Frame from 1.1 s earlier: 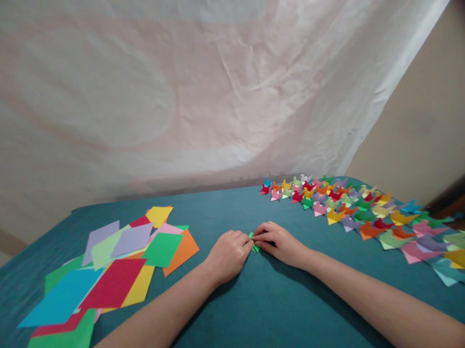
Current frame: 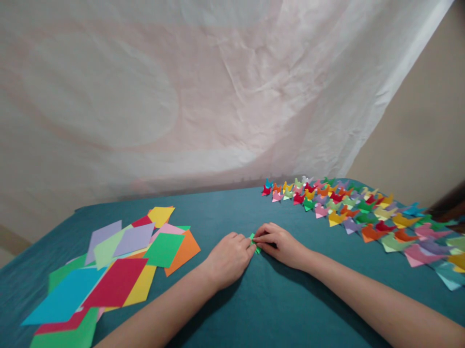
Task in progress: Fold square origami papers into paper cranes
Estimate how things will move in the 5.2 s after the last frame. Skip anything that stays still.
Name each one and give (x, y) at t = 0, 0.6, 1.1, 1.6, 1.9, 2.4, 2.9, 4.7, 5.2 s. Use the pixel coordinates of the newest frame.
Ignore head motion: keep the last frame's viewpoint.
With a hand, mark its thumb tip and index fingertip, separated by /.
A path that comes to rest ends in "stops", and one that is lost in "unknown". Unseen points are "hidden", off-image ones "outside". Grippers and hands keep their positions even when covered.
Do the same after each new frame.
bunch of colored paper squares with red and blue sheets: (94, 295) (94, 295) (94, 295) (94, 295) (94, 295) (94, 295) (94, 295) (93, 330) (108, 314)
left hand: (251, 254)/(255, 252) (250, 262)/(258, 257) (239, 268)/(258, 260) (249, 253)/(257, 248) (250, 254)/(259, 250) (248, 264)/(260, 250) (246, 263)/(253, 255) (103, 314)/(88, 283) (121, 291)/(130, 253)
right hand: (258, 245)/(252, 245) (258, 245)/(251, 245) (262, 243)/(252, 243) (263, 242)/(254, 242) (264, 246)/(258, 244) (268, 248)/(257, 243) (265, 249)/(254, 244) (269, 244)/(253, 243) (269, 244)/(253, 243)

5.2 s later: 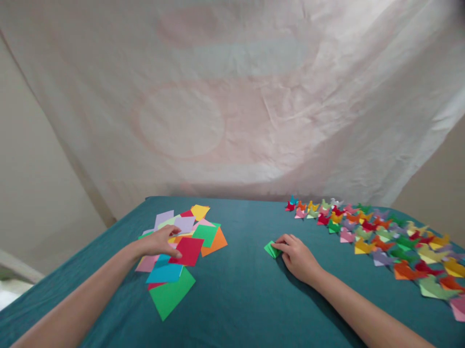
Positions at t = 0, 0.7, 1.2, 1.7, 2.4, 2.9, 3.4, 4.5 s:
partly folded green origami paper: (272, 249) (271, 250) (272, 248) (272, 248) (271, 246) (273, 246) (274, 240) (277, 234)
bunch of colored paper squares with red and blue sheets: (171, 265) hidden hidden (88, 305) hidden hidden hidden hidden
right hand: (286, 251)/(271, 247) (286, 252)/(272, 247) (286, 251)/(272, 247) (285, 250)/(271, 246) (284, 250)/(273, 248) (285, 248)/(276, 245) (280, 244)/(281, 247) (283, 239)/(283, 240)

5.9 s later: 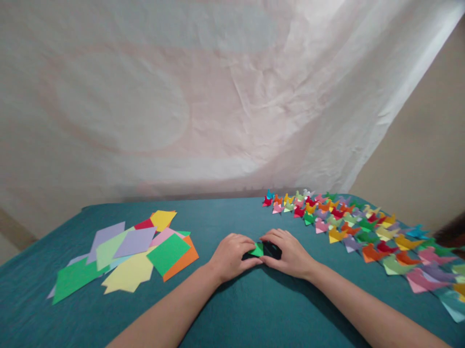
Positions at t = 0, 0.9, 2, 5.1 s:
left hand: (262, 263)/(259, 252) (260, 259)/(259, 250) (258, 259)/(259, 249) (148, 333)/(163, 313)
right hand: (263, 258)/(261, 244) (273, 251)/(264, 252) (268, 260)/(262, 263) (267, 262)/(257, 262)

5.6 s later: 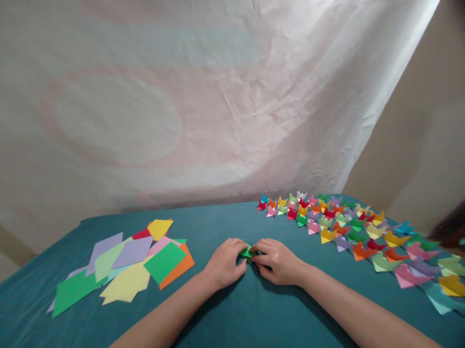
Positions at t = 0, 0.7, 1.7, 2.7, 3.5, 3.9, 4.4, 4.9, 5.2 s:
left hand: (244, 262)/(252, 253) (247, 256)/(250, 252) (248, 256)/(252, 252) (245, 252)/(250, 247) (245, 253)/(250, 246) (244, 253)/(250, 245) (249, 249)/(251, 246) stops
right hand: (259, 265)/(249, 264) (261, 245)/(254, 243) (258, 252)/(250, 253) (257, 249)/(250, 249) (251, 250)/(249, 249) stops

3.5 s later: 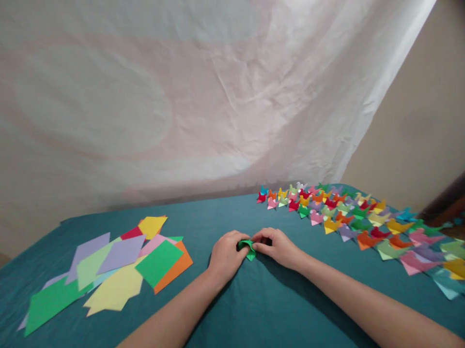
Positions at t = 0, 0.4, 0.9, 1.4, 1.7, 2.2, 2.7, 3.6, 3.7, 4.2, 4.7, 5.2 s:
left hand: (247, 248)/(253, 241) (246, 248)/(253, 240) (252, 245)/(253, 241) (252, 245)/(257, 241) (252, 245)/(257, 241) (253, 245)/(258, 240) (255, 247)/(257, 239) (252, 251)/(258, 242) (252, 251)/(258, 242) (251, 252)/(258, 242) (254, 257)/(259, 245) (254, 260)/(260, 247)
right hand: (253, 246)/(252, 244) (252, 246)/(252, 244) (252, 245)/(252, 244) (253, 244)/(253, 244) (254, 244)/(254, 245) (255, 244)/(255, 245) (256, 243)/(255, 244) (257, 244)/(256, 246) (257, 245)/(256, 246) (257, 245)/(261, 249) (265, 245)/(255, 246) (264, 246)/(256, 249)

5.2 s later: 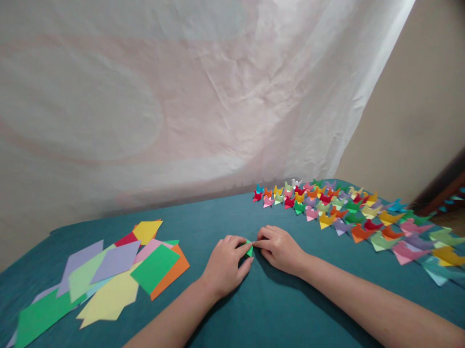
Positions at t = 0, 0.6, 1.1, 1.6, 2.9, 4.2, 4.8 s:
left hand: (252, 260)/(256, 247) (244, 258)/(255, 250) (244, 260)/(253, 251) (243, 260)/(254, 252) (240, 255)/(252, 249) (241, 248)/(251, 242) (243, 247)/(251, 242)
right hand: (261, 246)/(253, 248) (258, 249)/(253, 251) (260, 251)/(253, 255) (260, 258)/(254, 264) (261, 246)/(251, 249) (253, 244)/(246, 243) (252, 243)/(246, 242)

